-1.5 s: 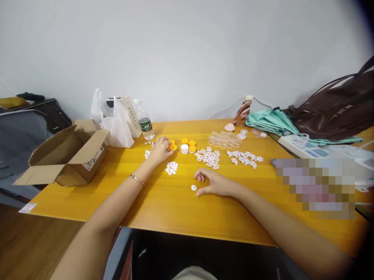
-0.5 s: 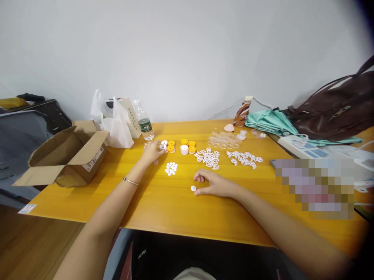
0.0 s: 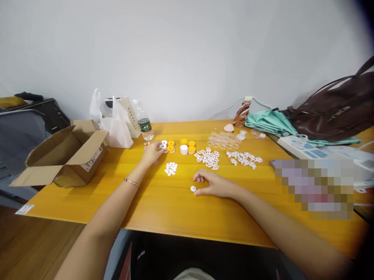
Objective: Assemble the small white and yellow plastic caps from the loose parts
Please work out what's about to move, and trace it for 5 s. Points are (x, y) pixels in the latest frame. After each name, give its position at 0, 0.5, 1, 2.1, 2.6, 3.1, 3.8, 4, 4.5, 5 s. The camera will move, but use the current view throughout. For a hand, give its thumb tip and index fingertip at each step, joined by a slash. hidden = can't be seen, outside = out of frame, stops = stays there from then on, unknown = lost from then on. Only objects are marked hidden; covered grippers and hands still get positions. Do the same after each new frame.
white plastic cap: (162, 145) (194, 146) (192, 148) stops
white round cap shell: (241, 137) (241, 137) (241, 137) (241, 137) (241, 137) (243, 132) (191, 186) (191, 184) (192, 182) (195, 181)
left hand: (165, 148)/(163, 145) (194, 148)/(195, 145) (187, 143)/(186, 139) (193, 180)/(194, 173) (197, 192)/(199, 192) (196, 193)/(196, 193) (149, 148)/(150, 148) (150, 151)/(152, 150) (181, 185)/(183, 176) (195, 192)/(191, 185)
right hand: (195, 194)/(195, 183) (195, 195)/(195, 183) (195, 196)/(195, 183) (198, 188)/(196, 179) (248, 134)/(251, 128) (240, 132)/(244, 132) (191, 192)/(191, 185) (191, 190)/(192, 183) (191, 186)/(195, 173) (189, 186)/(196, 181)

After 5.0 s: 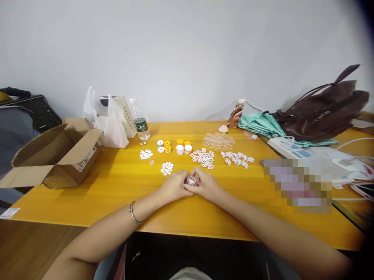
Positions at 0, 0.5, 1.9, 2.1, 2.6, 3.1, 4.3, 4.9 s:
left hand: (191, 191)/(187, 184) (192, 193)/(191, 185) (193, 194)/(190, 185) (193, 194)/(191, 185) (194, 193)/(192, 185) (194, 194)/(193, 184) (196, 197)/(192, 185) (196, 197)/(192, 185)

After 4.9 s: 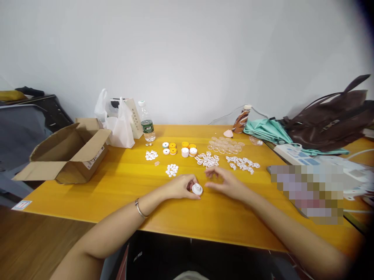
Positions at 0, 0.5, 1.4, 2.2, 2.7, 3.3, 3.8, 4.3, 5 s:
small white slotted piece: hidden hidden (195, 179) (199, 181) (199, 180) (201, 181) (198, 176) (194, 172) (193, 171)
small white plastic clip: hidden hidden hidden hidden hidden hidden (201, 177) (205, 171) (212, 158)
left hand: (200, 200)/(197, 188) (199, 201)/(198, 184) (199, 184)/(196, 180) (201, 189)/(201, 178) (197, 182)/(201, 178) (197, 186)/(203, 181) (197, 179)/(199, 173) (195, 176)/(196, 171) (194, 174)/(196, 169)
right hand: (207, 180)/(206, 172) (198, 197)/(197, 186) (199, 200)/(194, 190) (199, 181)/(194, 182) (199, 176)/(193, 176) (200, 182)/(194, 182) (200, 175)/(197, 176) (204, 168)/(206, 172) (212, 159)/(212, 159)

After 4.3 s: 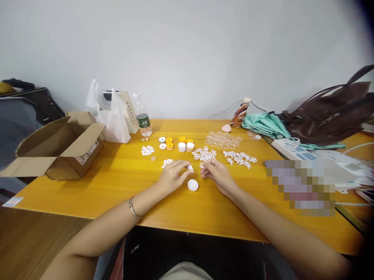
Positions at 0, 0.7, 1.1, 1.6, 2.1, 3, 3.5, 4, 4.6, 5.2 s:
small white plastic clip: (202, 166) (209, 153) hidden hidden hidden hidden hidden hidden hidden hidden
small white plastic clip: hidden hidden hidden hidden hidden hidden hidden hidden (195, 174) (213, 153)
left hand: (191, 171)/(193, 166) (190, 169)/(193, 164) (193, 169)/(196, 165) (196, 175)/(198, 167) (192, 173)/(196, 165) (192, 169)/(192, 167) (192, 169)/(192, 166) (195, 170)/(193, 168) (186, 163)/(185, 163) (189, 164)/(188, 163)
right hand: (201, 162)/(203, 166) (209, 154)/(210, 154) (195, 175)/(192, 179) (193, 174)/(192, 177) (196, 170)/(194, 170) (195, 169)/(196, 174) (195, 169)/(195, 169) (194, 171)/(198, 173) (195, 172)/(200, 173) (212, 153)/(216, 155)

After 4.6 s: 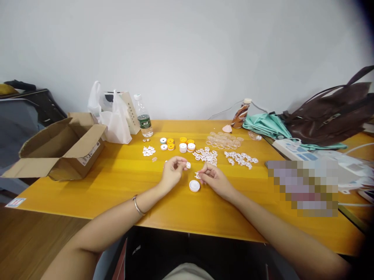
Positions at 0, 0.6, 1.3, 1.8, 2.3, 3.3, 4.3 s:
white round cap shell: (195, 186) (195, 186) (195, 186) (195, 186) (195, 186) (195, 186) (180, 157)
small white slotted piece: (188, 166) (191, 167) (193, 170) (203, 164) (238, 158) hidden hidden
small white plastic clip: (198, 175) (215, 154) hidden hidden hidden hidden hidden
left hand: (188, 164)/(187, 163) (191, 165)/(190, 164) (195, 170)/(193, 169) (197, 170)/(194, 171) (194, 168)/(192, 170) (195, 194)/(194, 185) (180, 161)/(181, 152)
right hand: (197, 173)/(202, 174) (214, 153)/(217, 156) (205, 162)/(205, 161) (204, 165)/(206, 167) (237, 157)/(241, 163) (195, 198)/(195, 184) (198, 190)/(197, 184)

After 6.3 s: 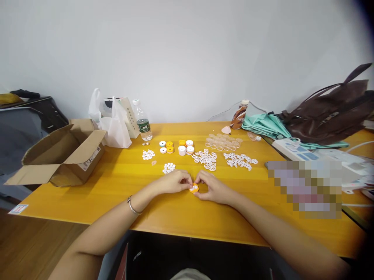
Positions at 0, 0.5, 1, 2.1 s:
left hand: (193, 187)/(192, 188) (194, 189)/(190, 188) (191, 188)/(189, 189) (181, 173)/(180, 173)

